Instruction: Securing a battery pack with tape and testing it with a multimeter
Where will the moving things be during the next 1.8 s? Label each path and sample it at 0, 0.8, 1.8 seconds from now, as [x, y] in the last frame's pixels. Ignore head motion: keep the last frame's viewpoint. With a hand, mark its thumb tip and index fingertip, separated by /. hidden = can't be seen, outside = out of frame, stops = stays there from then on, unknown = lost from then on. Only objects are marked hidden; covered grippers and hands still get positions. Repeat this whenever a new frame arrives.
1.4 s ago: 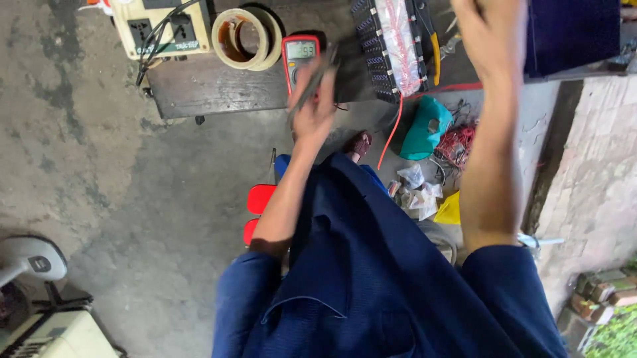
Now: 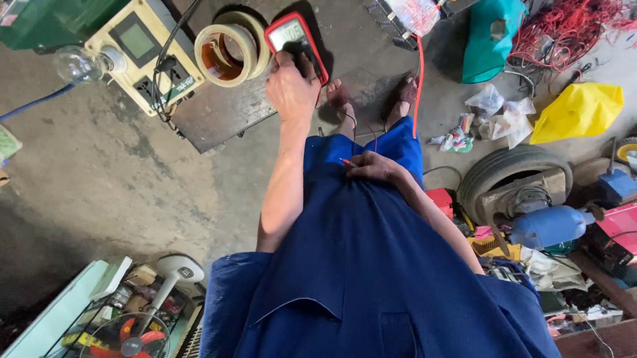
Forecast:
red digital multimeter: [297, 50] [300, 59] [298, 84]
red and black test probes with leads: [352, 164] [407, 153] [413, 93]
left hand: [303, 56]/[290, 63] [329, 69]/[287, 65] [320, 92]/[294, 87]
right hand: [346, 173]/[345, 177] [410, 163]/[414, 164] [417, 106]/[414, 94]

